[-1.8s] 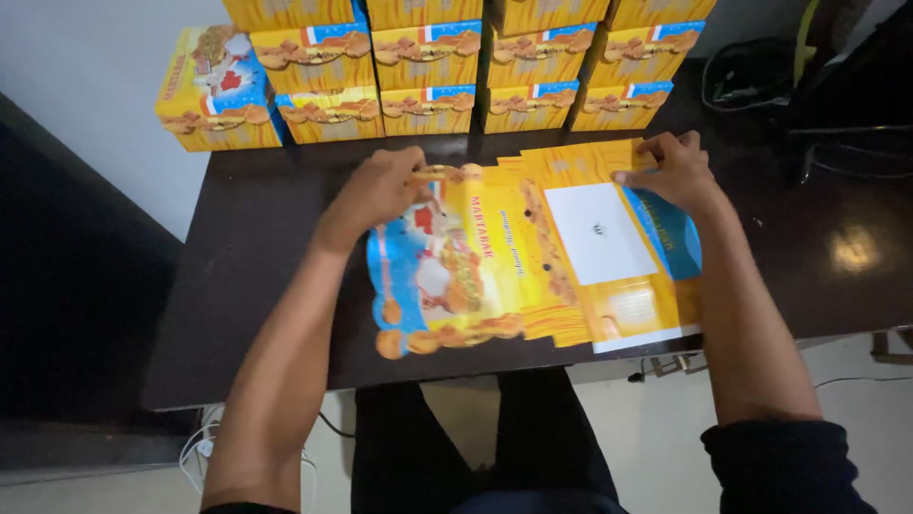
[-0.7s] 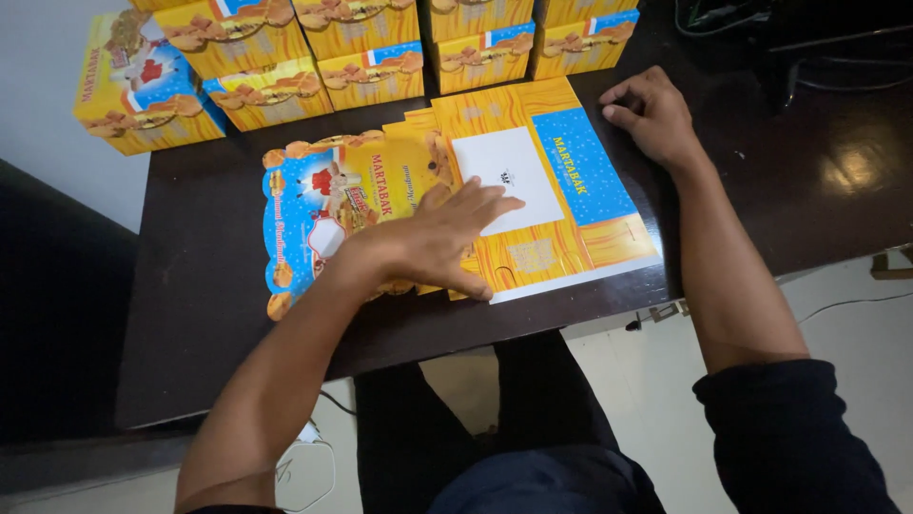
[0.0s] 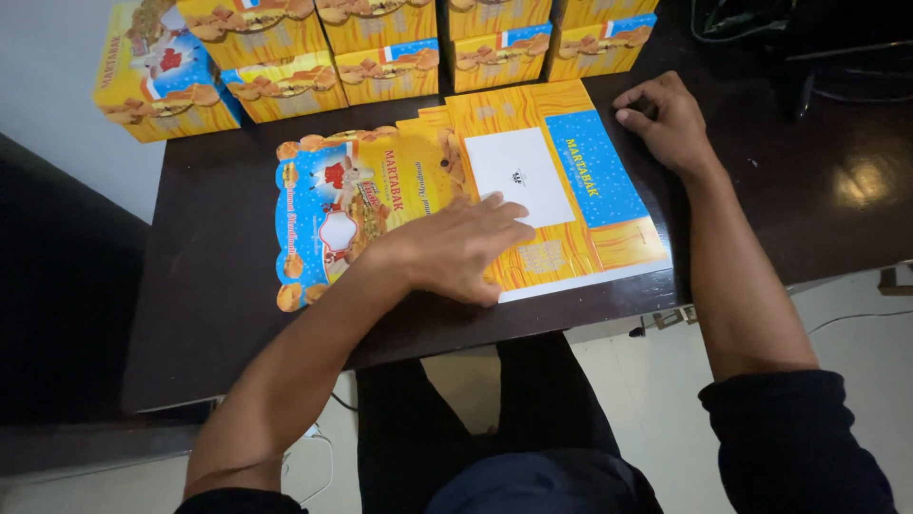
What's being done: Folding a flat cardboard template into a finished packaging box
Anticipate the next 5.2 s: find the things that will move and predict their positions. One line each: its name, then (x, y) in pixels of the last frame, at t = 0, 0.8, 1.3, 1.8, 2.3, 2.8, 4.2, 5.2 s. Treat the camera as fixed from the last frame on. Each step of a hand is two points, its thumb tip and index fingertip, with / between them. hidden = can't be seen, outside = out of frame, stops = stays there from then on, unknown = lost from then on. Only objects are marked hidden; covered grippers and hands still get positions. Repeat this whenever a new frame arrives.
yellow printed cardboard box template: (459, 197) (463, 194) (460, 186) (472, 156) (469, 157) (600, 156) (468, 197) (478, 275)
left hand: (498, 293)/(530, 241) (508, 301)/(545, 261) (520, 212)/(567, 208) (473, 156)/(505, 127) (472, 150)/(487, 119) (286, 58)/(339, 55) (271, 69)/(384, 78) (392, 210)/(430, 170)
right hand: (620, 114)/(619, 100) (620, 114)/(618, 102) (619, 111)/(617, 99) (614, 113)/(624, 68) (596, 122)/(590, 92) (616, 92)/(603, 83) (606, 114)/(601, 115) (598, 138)/(593, 143)

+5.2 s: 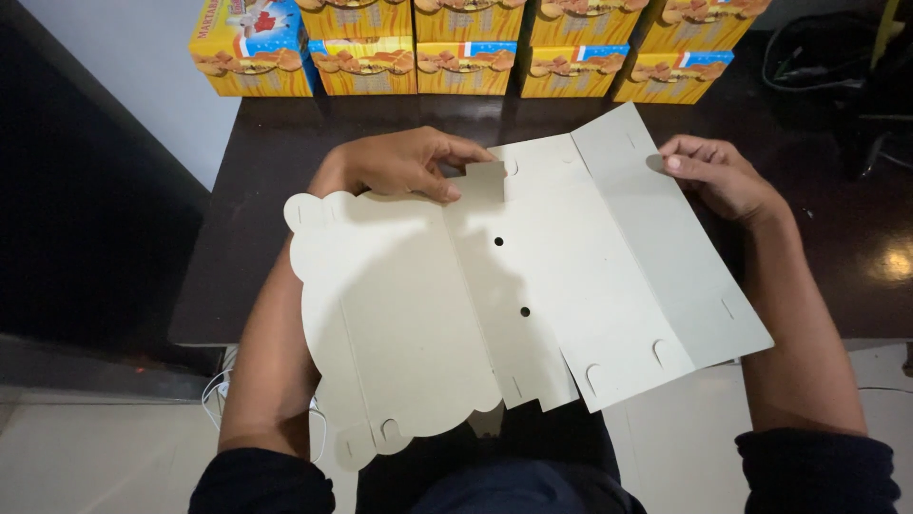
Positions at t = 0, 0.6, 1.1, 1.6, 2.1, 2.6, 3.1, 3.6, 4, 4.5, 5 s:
yellow printed cardboard box template: (516, 278) (519, 274) (538, 235) (538, 189) (539, 196) (535, 199) (536, 205) (533, 201) (522, 189) (513, 177) (521, 167)
left hand: (460, 197)/(501, 166) (466, 177)/(487, 153) (433, 161)/(462, 128) (409, 104)/(401, 93) (408, 127)/(408, 127) (409, 109)/(440, 104) (571, 291)/(587, 213) (597, 314)/(645, 251) (548, 246)/(572, 243) (556, 233)/(543, 229) (563, 168)/(560, 175)
right hand: (664, 164)/(657, 168) (652, 172)/(664, 172) (691, 134)/(703, 130) (709, 121)/(722, 122) (692, 127)/(706, 136) (675, 148)/(687, 131) (674, 154)/(688, 145) (674, 151)/(686, 143) (662, 167)/(671, 142) (662, 165)/(667, 133) (669, 164)/(666, 130)

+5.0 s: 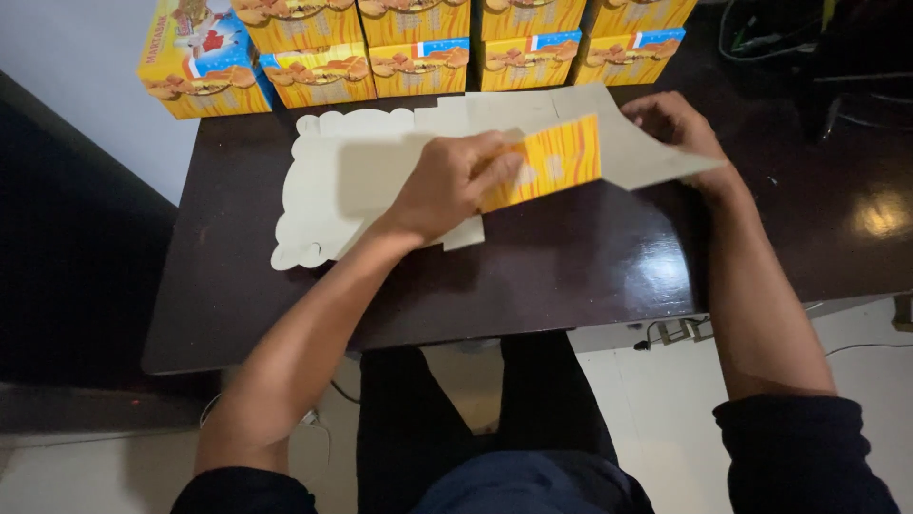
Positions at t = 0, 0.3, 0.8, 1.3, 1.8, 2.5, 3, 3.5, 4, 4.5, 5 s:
yellow printed cardboard box template: (482, 164) (476, 162) (468, 170) (467, 177) (454, 179) (439, 190) (441, 188) (447, 182) (445, 184) (445, 186) (442, 191)
left hand: (516, 162)/(516, 170) (505, 139)/(503, 148) (516, 174)/(525, 151) (557, 254)/(565, 224) (569, 215)/(568, 135) (526, 210)/(587, 145) (527, 212)/(566, 165) (543, 215)/(540, 201) (533, 215)/(567, 195) (546, 207)/(553, 196) (546, 209)/(561, 202)
right hand: (631, 147)/(625, 113) (618, 158)/(616, 104) (634, 138)/(610, 145) (625, 143)/(614, 141) (616, 163)/(620, 166) (605, 206)/(605, 197) (607, 198)/(612, 190) (623, 131)/(616, 101) (617, 162)/(611, 161) (550, 287)/(543, 280) (541, 251)/(541, 247)

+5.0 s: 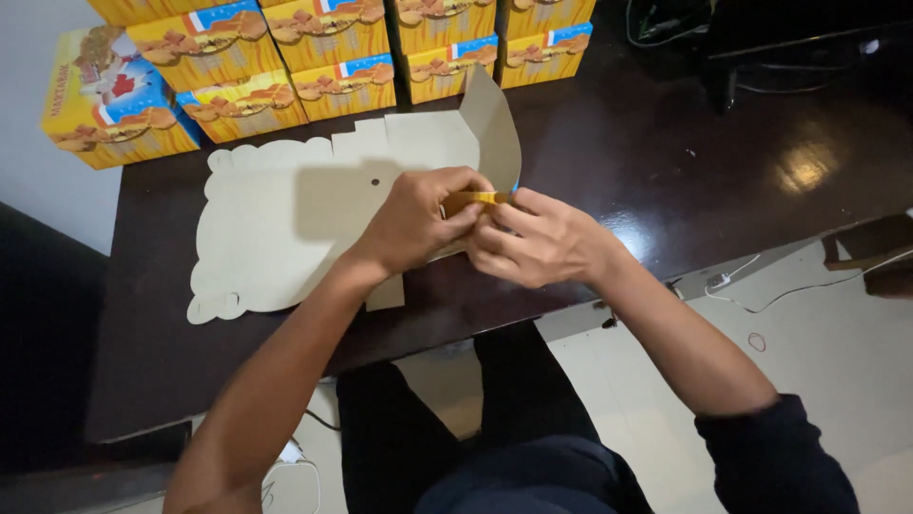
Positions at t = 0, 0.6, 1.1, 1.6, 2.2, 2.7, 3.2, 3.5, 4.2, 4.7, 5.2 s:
left hand: (479, 207)/(492, 199) (482, 197)/(488, 200) (483, 193)/(493, 203) (482, 186)/(496, 184) (487, 194)/(499, 194) (507, 243)/(507, 186) (484, 231)/(498, 185) (479, 225)/(494, 181) (479, 224)/(487, 199) (478, 215)/(489, 197) (485, 205)/(491, 201)
right hand: (478, 248)/(479, 245) (487, 233)/(486, 230) (489, 228)/(491, 223) (492, 216)/(495, 217) (496, 211)/(501, 215) (497, 211)/(494, 207) (489, 216)/(480, 215) (486, 215)/(478, 210) (487, 209)/(483, 202) (491, 202)/(494, 195) (489, 203)/(495, 172)

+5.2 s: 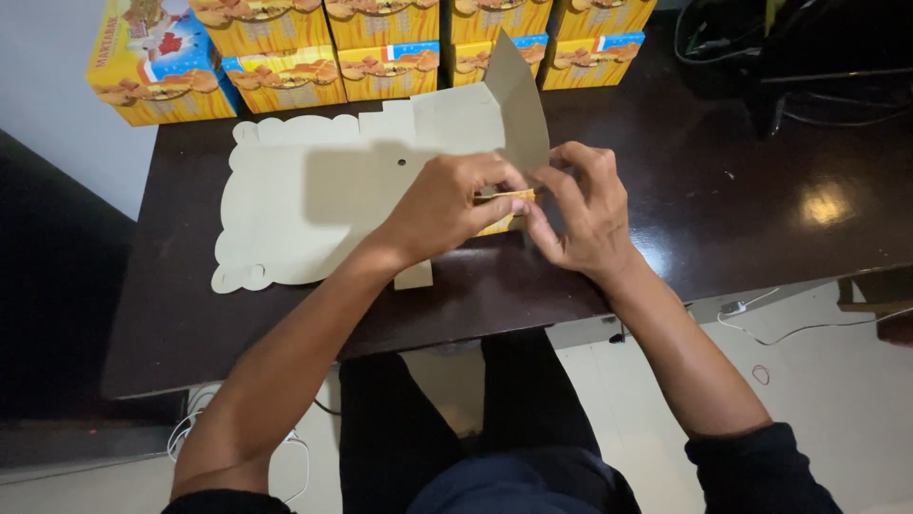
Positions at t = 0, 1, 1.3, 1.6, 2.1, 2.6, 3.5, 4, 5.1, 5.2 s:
yellow printed cardboard box template: (397, 187) (403, 184) (418, 178) (430, 181) (441, 191) (443, 179) (467, 144) (506, 131) (515, 127) (515, 127)
left hand: (522, 203)/(528, 199) (508, 227)/(517, 194) (481, 209)/(495, 199) (492, 208)/(501, 199) (481, 330)/(496, 215) (474, 245)/(488, 212) (455, 193)/(456, 198) (542, 184)/(541, 209) (568, 160)/(553, 181) (569, 160)/(552, 181)
right hand: (525, 201)/(534, 171) (538, 204)/(530, 191) (554, 197)/(547, 193) (529, 213)/(535, 213) (498, 232)/(503, 215) (510, 210)/(519, 205) (514, 222)/(508, 215) (526, 235)/(533, 234) (538, 216)/(536, 211) (538, 214)/(539, 211)

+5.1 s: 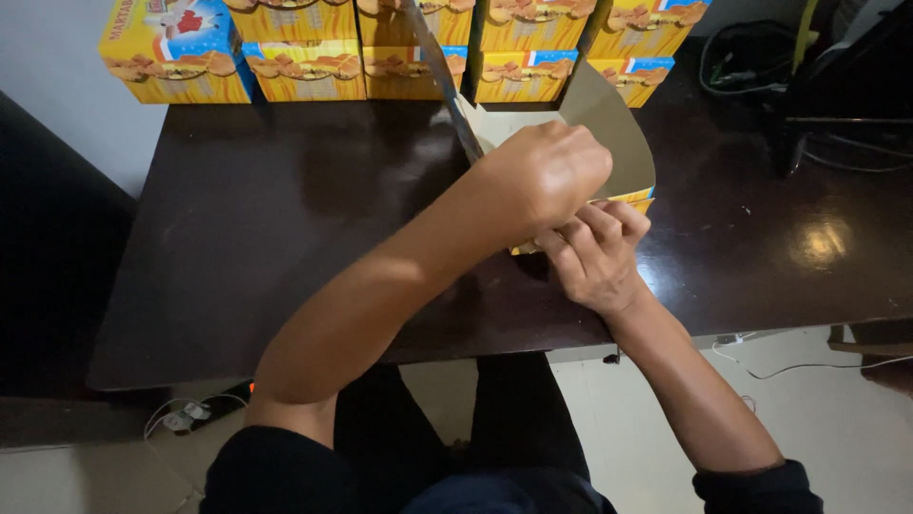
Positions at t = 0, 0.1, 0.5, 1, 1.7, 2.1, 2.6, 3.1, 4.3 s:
yellow printed cardboard box template: (531, 143) (530, 143) (524, 140) (518, 140) (513, 140) (504, 139) (504, 136) (512, 134) (523, 148)
left hand: (581, 181)/(564, 201) (582, 181)/(563, 201) (586, 195)/(574, 215) (588, 195)/(580, 217) (612, 188)/(612, 204) (588, 197)/(586, 224) (598, 184)/(595, 203) (567, 163)/(618, 146) (598, 240)/(629, 197)
right hand: (546, 236)/(544, 231) (547, 235)/(548, 231) (548, 237)/(554, 242) (550, 235)/(565, 246) (546, 236)/(561, 251) (555, 231)/(560, 238) (563, 235)/(553, 235) (569, 238)/(564, 237) (614, 313)/(617, 314)

